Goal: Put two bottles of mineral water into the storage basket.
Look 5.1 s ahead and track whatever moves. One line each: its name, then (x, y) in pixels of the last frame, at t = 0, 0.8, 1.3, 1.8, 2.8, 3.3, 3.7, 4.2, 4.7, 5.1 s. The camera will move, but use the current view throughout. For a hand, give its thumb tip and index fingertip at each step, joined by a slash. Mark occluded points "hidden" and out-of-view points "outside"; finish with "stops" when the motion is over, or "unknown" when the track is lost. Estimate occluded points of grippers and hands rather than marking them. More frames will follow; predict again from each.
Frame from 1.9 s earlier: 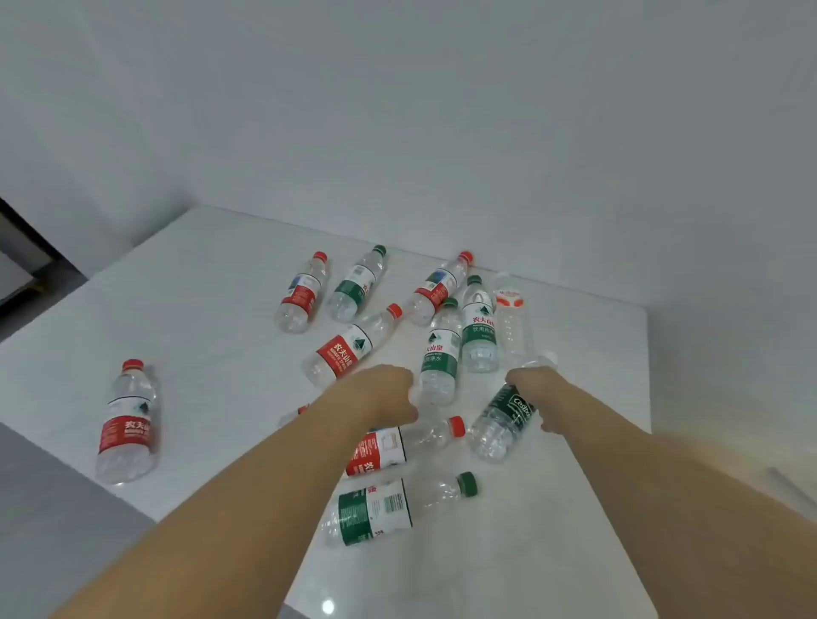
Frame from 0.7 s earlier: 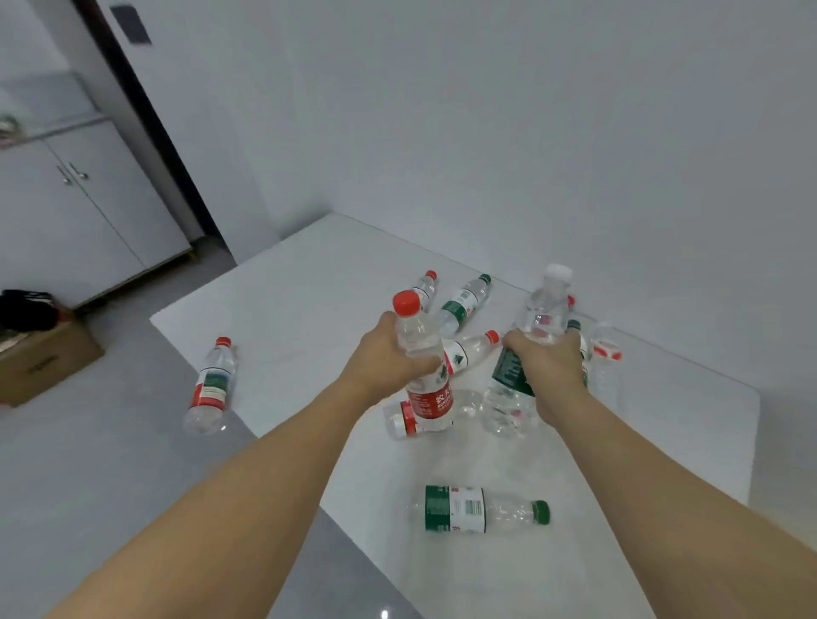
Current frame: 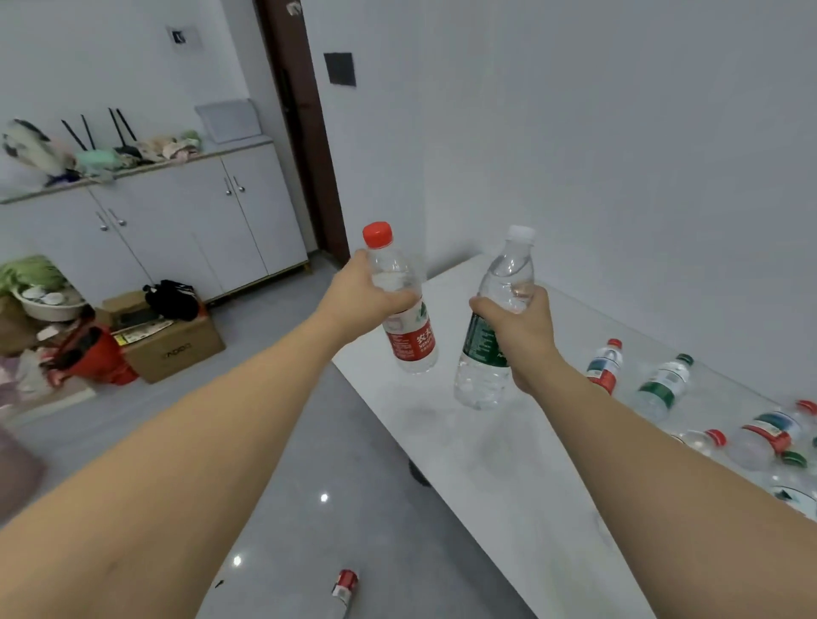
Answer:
red-capped water bottle with red label: (401, 300) (146, 247) (168, 185) (145, 140) (172, 77) (176, 63) (194, 65) (219, 92) (227, 107) (231, 111)
white-capped water bottle with dark green label: (494, 322) (157, 231) (189, 167) (164, 133) (189, 75) (194, 62) (210, 59) (228, 86) (233, 98) (232, 96)
left hand: (418, 292)/(393, 267) (170, 243)/(171, 233) (184, 184)/(177, 173) (162, 142)/(158, 131) (184, 76)/(179, 70) (187, 63)/(181, 58) (200, 64)/(194, 60) (223, 90)/(218, 87) (231, 107)/(226, 102) (234, 116)/(232, 115)
right hand: (472, 298)/(507, 287) (180, 227)/(212, 214) (197, 169)/(218, 157) (176, 135)/(199, 129) (199, 79)/(206, 74) (206, 68)/(211, 60) (211, 58)/(220, 53) (226, 87)/(231, 83) (231, 99)/(234, 95) (233, 94)/(233, 91)

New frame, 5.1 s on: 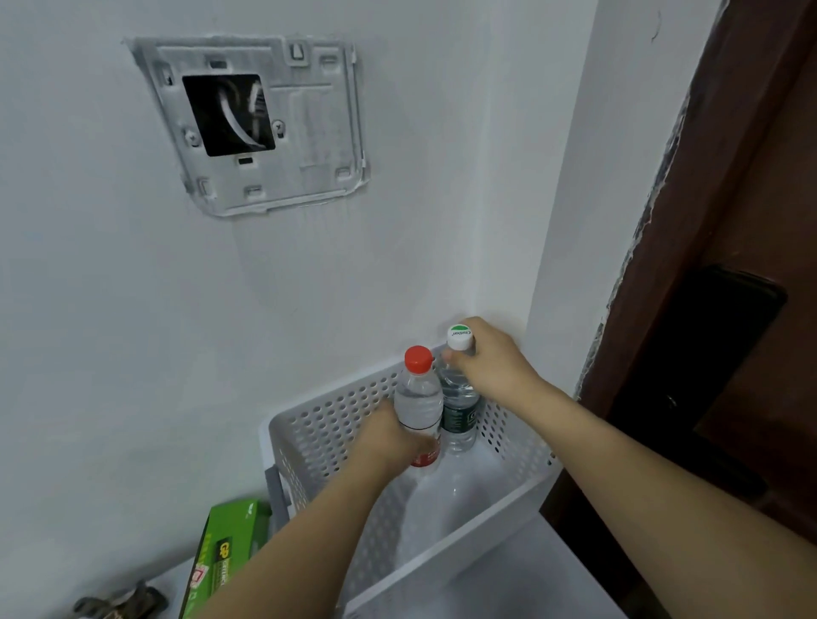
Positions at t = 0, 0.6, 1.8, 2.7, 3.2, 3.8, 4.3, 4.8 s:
red-capped water bottle with red label: (419, 408) (418, 410) (424, 439) stops
left hand: (435, 442)/(419, 416) (438, 436)/(420, 411) outside unknown

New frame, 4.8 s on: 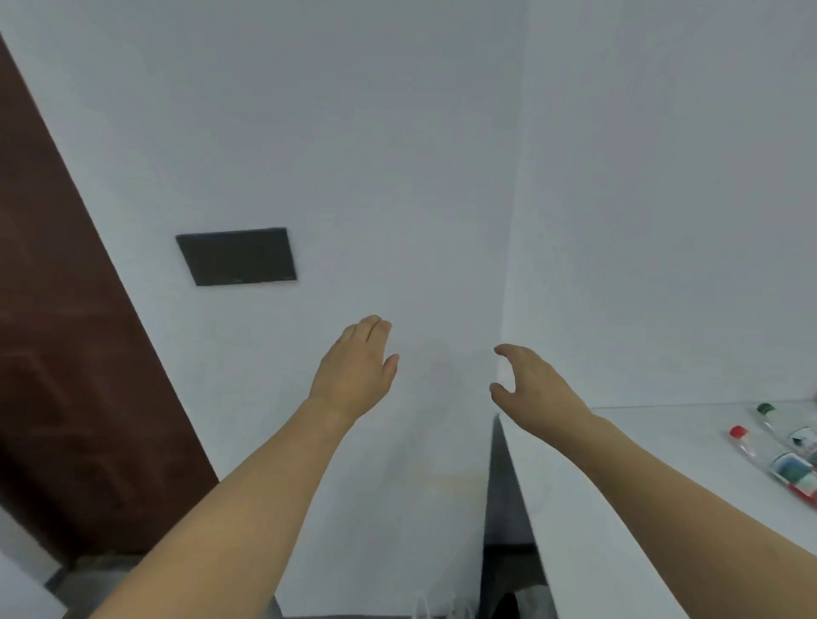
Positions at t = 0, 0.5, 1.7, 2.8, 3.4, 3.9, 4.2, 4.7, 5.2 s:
red-capped water bottle with red label: hidden hidden outside outside outside (784, 511) (488, 441) outside outside
red-capped water bottle with red label: hidden outside outside outside outside outside (693, 347) (185, 421) outside
left hand: (394, 353)/(386, 322) (585, 371)/(567, 341) outside outside outside (694, 353)/(701, 425) (426, 313)/(433, 376) outside outside
right hand: (495, 381)/(498, 343) (702, 402)/(691, 365) outside outside outside (806, 305)/(794, 300) (540, 280)/(528, 272) (153, 331)/(179, 311) outside

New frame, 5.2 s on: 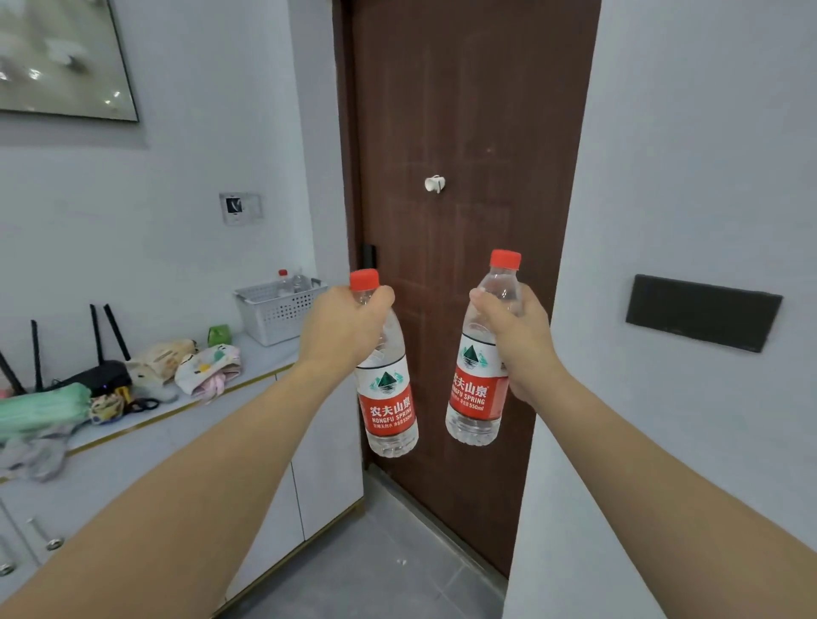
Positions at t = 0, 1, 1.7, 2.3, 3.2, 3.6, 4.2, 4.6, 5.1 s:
red-capped water bottle with red label: (382, 366) (292, 274) (250, 256) (248, 284) (251, 296) (251, 298) (249, 296) (249, 296) hidden
red-capped water bottle with red label: (484, 351) (351, 279) (288, 258) (272, 297) (271, 305) (270, 304) (264, 296) (264, 296) hidden
left hand: (385, 288)/(375, 321) (290, 239)/(287, 258) (246, 228)/(245, 244) (253, 267)/(250, 273) (257, 290)/(248, 284) (257, 291)/(248, 284) (301, 256)/(296, 245) (358, 251)/(357, 237) (423, 253)/(425, 237)
right hand: (476, 287)/(491, 279) (339, 240)/(343, 240) (278, 225)/(278, 226) (263, 270)/(264, 266) (262, 279)/(261, 272) (264, 276)/(264, 266) (328, 253)/(335, 240) (384, 253)/(396, 238) (445, 261)/(462, 245)

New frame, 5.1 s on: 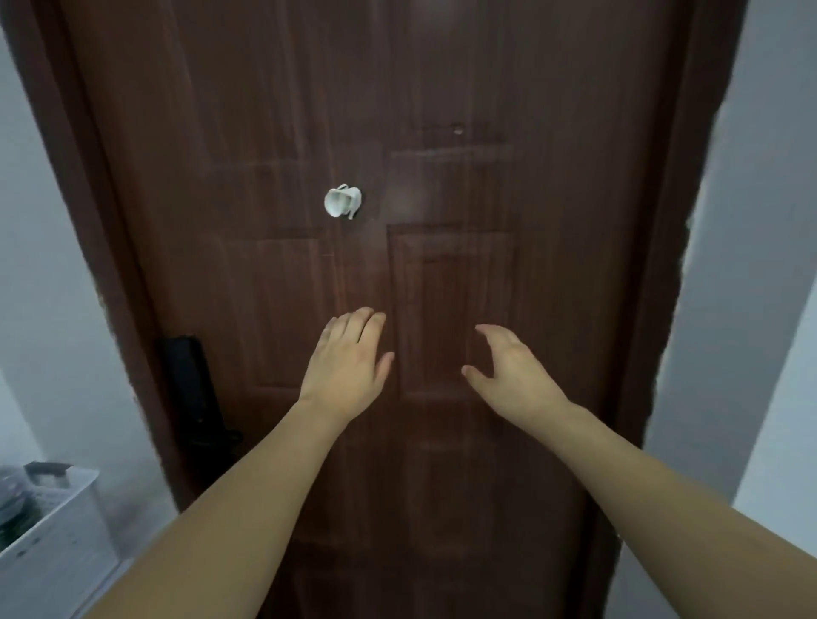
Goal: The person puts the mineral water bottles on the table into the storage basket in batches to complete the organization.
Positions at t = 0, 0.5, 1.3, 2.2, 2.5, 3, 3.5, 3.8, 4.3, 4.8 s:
left hand: (388, 352)/(377, 315) (496, 357)/(484, 315) outside outside outside outside outside outside outside outside
right hand: (465, 365)/(479, 321) (582, 393)/(597, 340) outside outside outside outside unknown

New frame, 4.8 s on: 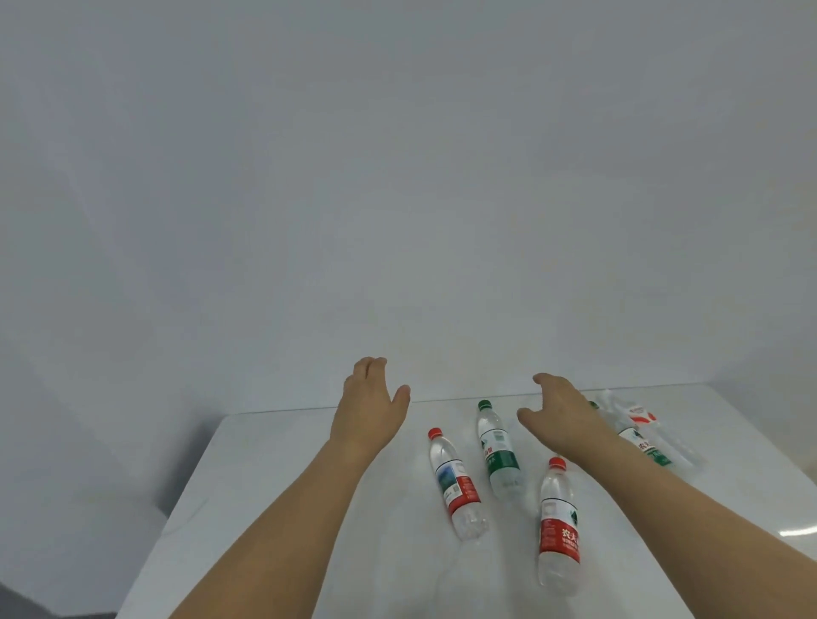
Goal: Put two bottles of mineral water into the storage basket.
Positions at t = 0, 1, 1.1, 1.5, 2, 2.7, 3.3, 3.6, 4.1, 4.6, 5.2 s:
red-capped water bottle with red picture label: (456, 484) (452, 488) (451, 487) (424, 417) (209, 375) outside hidden outside outside outside outside
red-capped water bottle with red picture label: (558, 526) (560, 525) (560, 523) (549, 448) (364, 377) outside outside outside outside outside outside
left hand: (403, 384)/(381, 357) (475, 474)/(444, 473) (476, 472)/(445, 477) (451, 418)/(423, 412) (229, 367)/(177, 358) unknown
right hand: (522, 410)/(536, 378) (534, 496)/(566, 500) (533, 494)/(563, 500) (521, 425)/(543, 413) (327, 337)/(353, 316) outside unknown

